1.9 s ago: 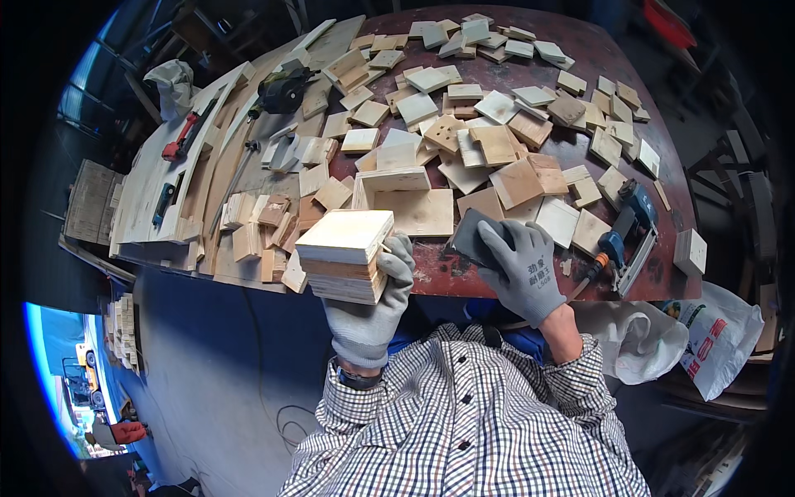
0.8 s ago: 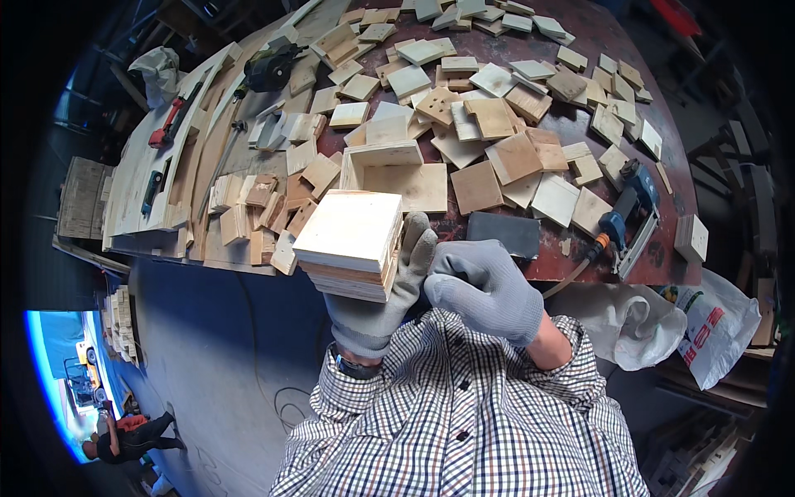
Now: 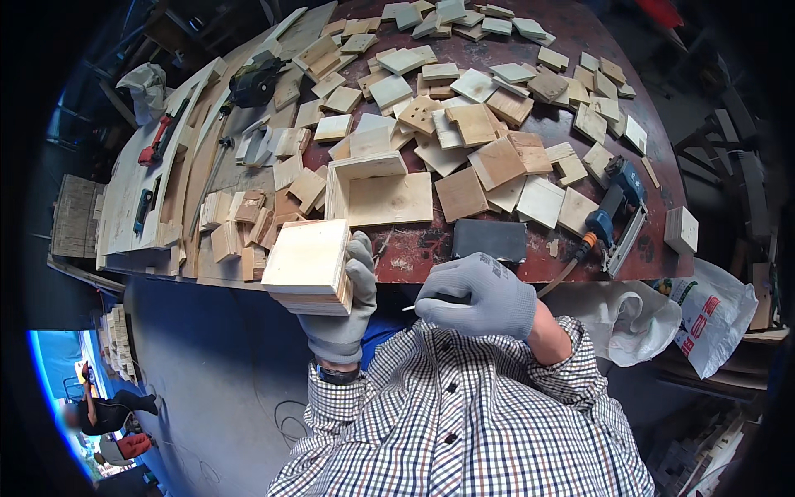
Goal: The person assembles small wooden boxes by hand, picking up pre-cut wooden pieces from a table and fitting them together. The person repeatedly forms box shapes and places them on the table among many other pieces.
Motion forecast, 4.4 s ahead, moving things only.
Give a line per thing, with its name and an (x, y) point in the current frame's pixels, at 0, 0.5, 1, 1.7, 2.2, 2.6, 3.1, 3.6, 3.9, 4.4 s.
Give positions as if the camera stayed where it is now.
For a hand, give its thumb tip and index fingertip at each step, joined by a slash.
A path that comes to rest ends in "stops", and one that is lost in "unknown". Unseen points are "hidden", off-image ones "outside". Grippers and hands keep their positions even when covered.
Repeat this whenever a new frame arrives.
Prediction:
layered wooden block: (308, 266) (384, 271) (410, 284) (388, 272) (367, 238) (368, 220) (360, 221) (391, 240) (386, 248) (387, 255)
dark sanding block: (489, 240) (489, 240) (489, 240) (492, 219) (451, 304) (407, 287) (416, 290) (454, 198) (457, 213) (476, 207)
reddish-brown wooden square: (461, 195) (461, 195) (461, 195) (463, 177) (448, 158) stops
left hand: (295, 257)/(343, 230) (417, 313)/(334, 249) (431, 336)/(338, 255) (404, 301)/(389, 293) (394, 259)/(363, 244) (381, 245)/(322, 214) (385, 241)/(323, 206) (419, 264)/(365, 220) (405, 267)/(365, 227) (400, 274)/(368, 231)
right hand: (420, 317)/(426, 307) (406, 349)/(408, 238) (423, 345)/(427, 236) (488, 252)/(508, 201) (451, 361)/(457, 289) (410, 336)/(408, 272) (424, 334)/(424, 262) (452, 239)/(470, 174) (457, 245)/(467, 195) (476, 242)/(487, 188)

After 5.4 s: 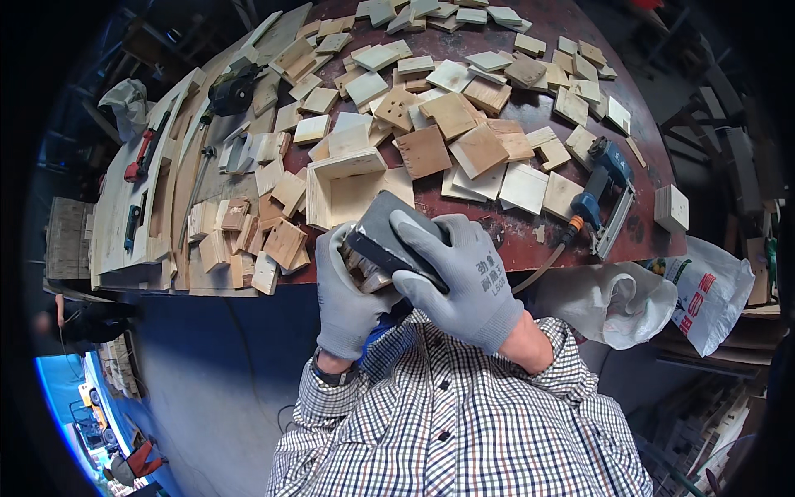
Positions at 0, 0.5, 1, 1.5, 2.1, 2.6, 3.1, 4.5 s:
layered wooden block: (366, 266) (375, 261) (358, 261) (373, 258) (356, 239) (360, 238) (369, 254) (359, 250)
dark sanding block: (397, 242) (403, 219) (428, 253) (450, 239) (400, 240) (418, 231) (426, 245) (414, 224)
left hand: (408, 283)/(356, 230) (393, 276)/(367, 245) (368, 277)/(372, 262) (382, 279)/(391, 266) (401, 264)/(350, 221) (396, 262)/(359, 216) (394, 270)/(385, 239) (337, 249)/(393, 237)
right hand: (404, 281)/(406, 219) (412, 253)/(418, 198) (437, 287)/(436, 230) (455, 283)/(458, 221) (410, 293)/(397, 233) (425, 281)/(420, 218) (429, 299)/(430, 233) (430, 274)/(435, 197)

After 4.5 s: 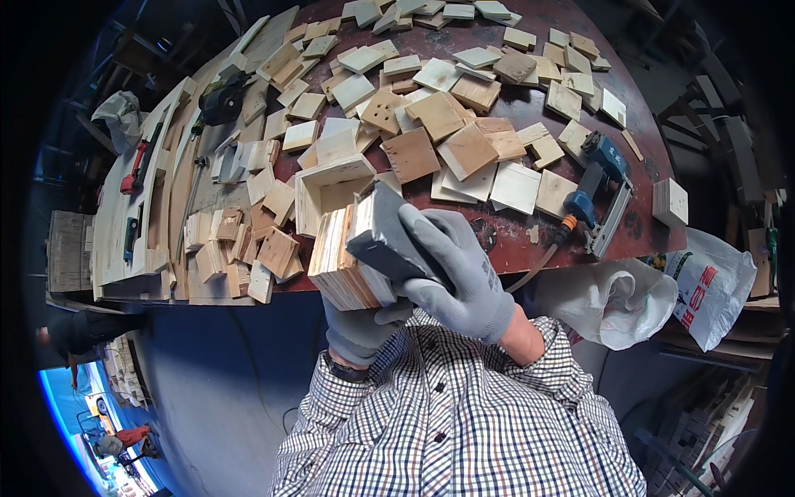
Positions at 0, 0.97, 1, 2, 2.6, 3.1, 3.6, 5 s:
layered wooden block: (347, 261) (344, 214) (346, 213) (297, 259) (402, 257) (634, 290) (598, 300) hidden
dark sanding block: (394, 237) (430, 231) (439, 219) (468, 263) (486, 227) (486, 227) (486, 227) (475, 231)
left hand: (325, 260)/(379, 246) (301, 227)/(340, 204) (303, 228)/(341, 204) (266, 274)/(290, 253) (374, 264)/(386, 243) (410, 266)/(407, 233) (371, 266)/(371, 243) (369, 257)/(346, 222)
right hand: (412, 286)/(415, 208) (432, 264)/(444, 206) (440, 246)/(456, 192) (476, 293)/(467, 258) (404, 303)/(446, 222) (617, 302)/(665, 285) (589, 305)/(602, 296) (483, 257)/(470, 228)

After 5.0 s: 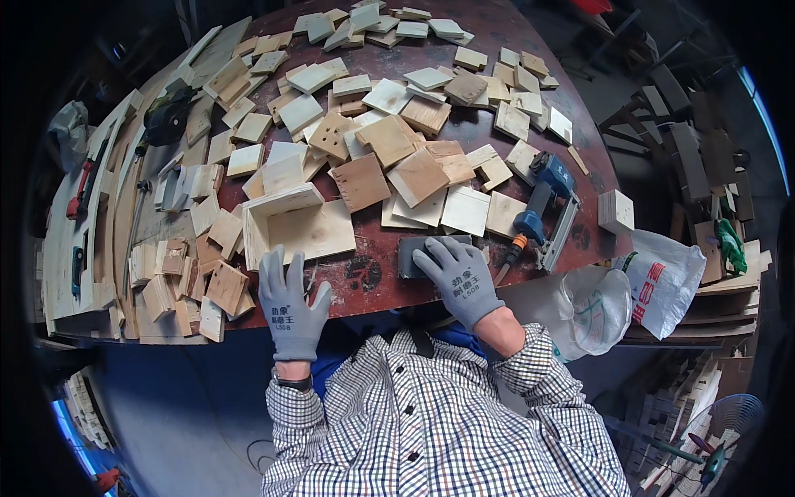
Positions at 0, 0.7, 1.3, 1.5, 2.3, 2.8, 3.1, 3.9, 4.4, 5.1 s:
dark sanding block: (431, 257) (452, 261) stops
two-tone wooden square: (417, 176) (417, 176) (454, 142) (483, 120) (303, 261) (294, 257) (327, 244) (327, 256) (293, 245) (289, 244)
three-sided wooden corner jig: (297, 229) (307, 242) (302, 237) stops
left hand: (323, 287)/(298, 253) (274, 274)/(249, 257) (291, 278)/(272, 268) (292, 277)/(272, 268) (291, 281)/(273, 265) (287, 287)/(269, 262) (286, 280)/(271, 261) (285, 274)/(268, 258) (283, 273)/(265, 259) (310, 273)/(258, 260)
right hand: (437, 281)/(423, 253) (449, 223)/(463, 179) (446, 163)/(469, 124) (483, 129)/(490, 124) (334, 281)/(296, 248) (324, 277)/(294, 248) (355, 268)/(340, 234) (359, 279)/(353, 246) (329, 265)/(308, 242) (369, 229)/(361, 206)

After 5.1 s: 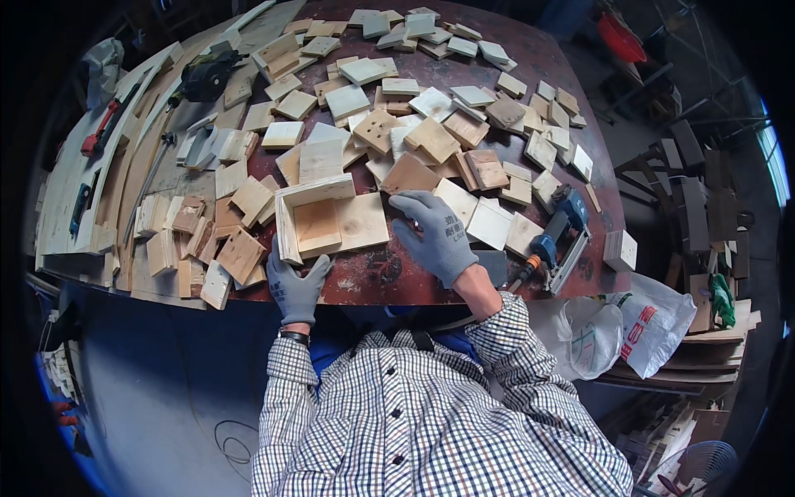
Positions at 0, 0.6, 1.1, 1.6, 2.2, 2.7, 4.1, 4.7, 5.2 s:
reddish-brown wooden square: (410, 178) (410, 178) (410, 178) (410, 178) (410, 178) (410, 178) (313, 220) stops
brown-streaked wooden square: (486, 169) (478, 166) (432, 193) (321, 224) (316, 223) (312, 224) hidden hidden hidden
left hand: (327, 258)/(276, 235) (313, 254)/(288, 244) (319, 254)/(294, 241) (318, 256)/(295, 239) (317, 250)/(288, 246) (311, 256)/(287, 248) (314, 252)/(291, 244) (319, 251)/(286, 246) (315, 251)/(283, 245)
right hand: (399, 224)/(396, 201) (472, 182)/(492, 157) (422, 229)/(454, 181) (332, 256)/(353, 203) (342, 251)/(342, 214) (338, 252)/(341, 219) (339, 250)/(342, 210) (336, 251)/(341, 210) (464, 178)/(489, 156)

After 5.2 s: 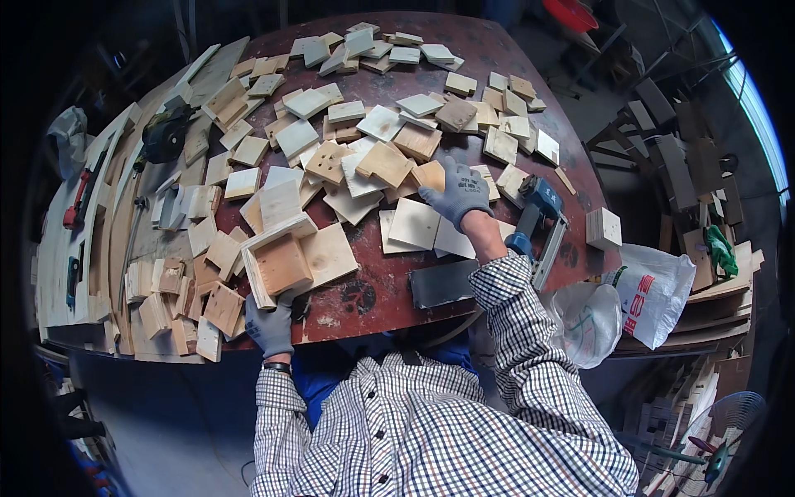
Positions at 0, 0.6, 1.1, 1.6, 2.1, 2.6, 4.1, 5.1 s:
orange-tan wooden square: (431, 176) (436, 174) (327, 241) (285, 259) (283, 260) (278, 262) stops
yellowish wooden square: (385, 164) (385, 164) (385, 164) (385, 164) (385, 164) (385, 164) (385, 164) (452, 153)
right hand: (424, 191)/(447, 162) (428, 195)/(443, 166) (326, 268)/(341, 231) (308, 292)/(320, 234) (306, 284)/(309, 248) (299, 292)/(302, 246) (416, 162)/(431, 138) (418, 187)/(409, 160)

